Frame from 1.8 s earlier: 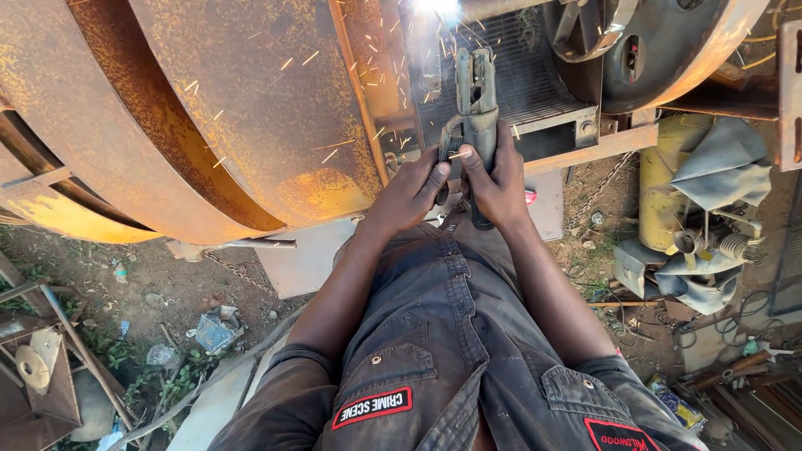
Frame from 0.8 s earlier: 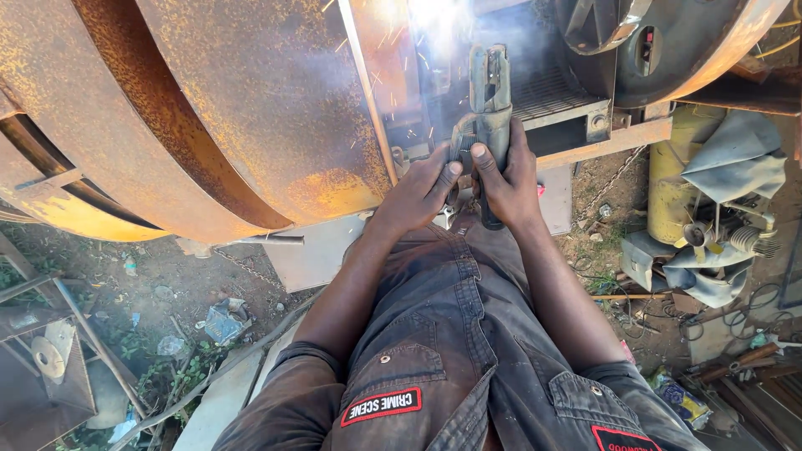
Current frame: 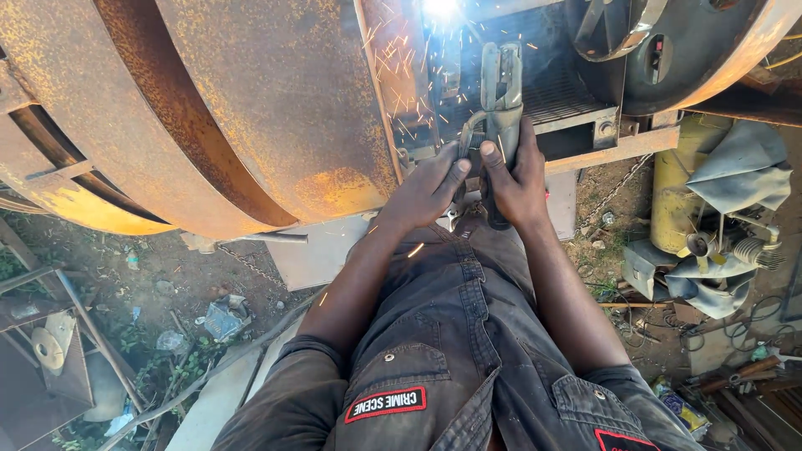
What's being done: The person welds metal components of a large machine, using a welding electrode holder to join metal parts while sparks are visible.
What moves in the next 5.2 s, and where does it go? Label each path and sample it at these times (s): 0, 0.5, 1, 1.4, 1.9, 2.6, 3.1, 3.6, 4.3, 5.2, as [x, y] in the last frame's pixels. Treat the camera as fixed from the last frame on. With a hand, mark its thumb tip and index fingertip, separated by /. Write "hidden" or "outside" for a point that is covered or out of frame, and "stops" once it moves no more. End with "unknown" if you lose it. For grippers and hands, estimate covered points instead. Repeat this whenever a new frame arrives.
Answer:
grey welding electrode holder with rod: [503, 119] [501, 111] [502, 83] [497, 65] [438, 54] [509, 42] [529, 36] [496, 49] [427, 77] [437, 69]
left hand: [465, 162]/[464, 141] [467, 152]/[471, 132] [469, 133]/[460, 119] [464, 112]/[467, 111] [400, 97]/[426, 123] [471, 80]/[485, 102] [495, 74]/[506, 100] [464, 90]/[481, 107] [396, 117]/[422, 138] [406, 107]/[430, 133]
right hand: [483, 142]/[500, 117] [483, 134]/[498, 117] [484, 110]/[493, 92] [478, 89]/[491, 68] [422, 78]/[447, 54] [500, 65]/[497, 56] [518, 57]/[513, 56] [486, 74]/[490, 63] [417, 102]/[442, 65] [428, 93]/[447, 63]

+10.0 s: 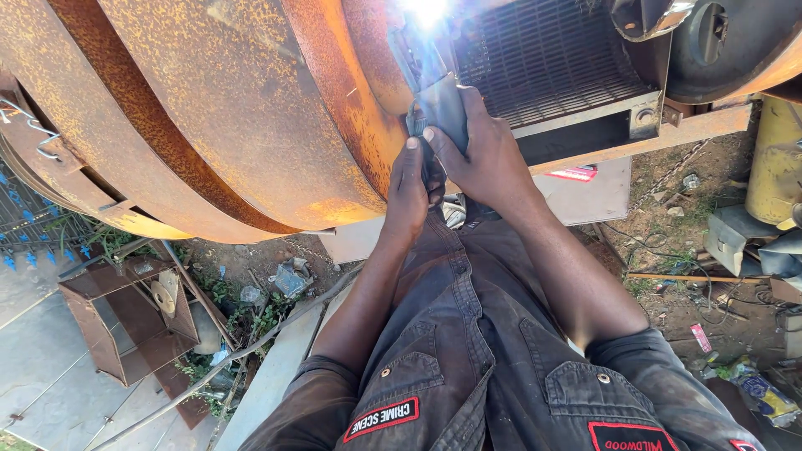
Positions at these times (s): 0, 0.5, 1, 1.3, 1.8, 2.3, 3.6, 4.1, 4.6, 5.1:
right hand: [429, 133]/[451, 96] [429, 133]/[453, 96] [428, 130]/[452, 92] [426, 129]/[452, 90] [427, 127]/[452, 91] [425, 126]/[451, 89] [429, 119]/[454, 82] [426, 121]/[452, 79] [426, 119]/[451, 81] [428, 120]/[457, 77]

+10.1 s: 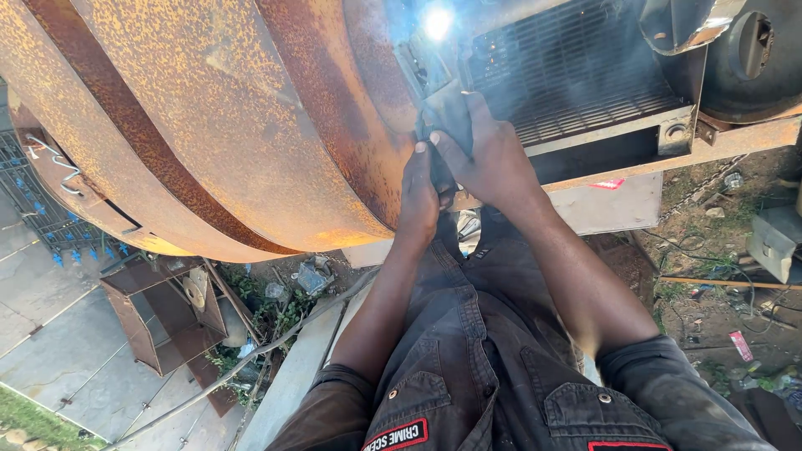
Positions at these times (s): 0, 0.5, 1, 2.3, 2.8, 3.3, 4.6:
grey welding electrode holder with rod: [446, 105] [445, 105] [447, 103] [443, 99] [457, 99] [466, 92] [498, 136]
left hand: [417, 143]/[445, 164] [417, 140]/[442, 165] [417, 141]/[445, 162] [414, 136]/[438, 160] [426, 136]/[449, 140] [439, 130]/[447, 122] [454, 179]/[460, 151]
right hand: [435, 136]/[463, 95] [433, 135]/[458, 94] [435, 136]/[465, 91] [431, 128]/[457, 95] [445, 124]/[464, 98] [455, 117]/[468, 96] [452, 174]/[493, 124]

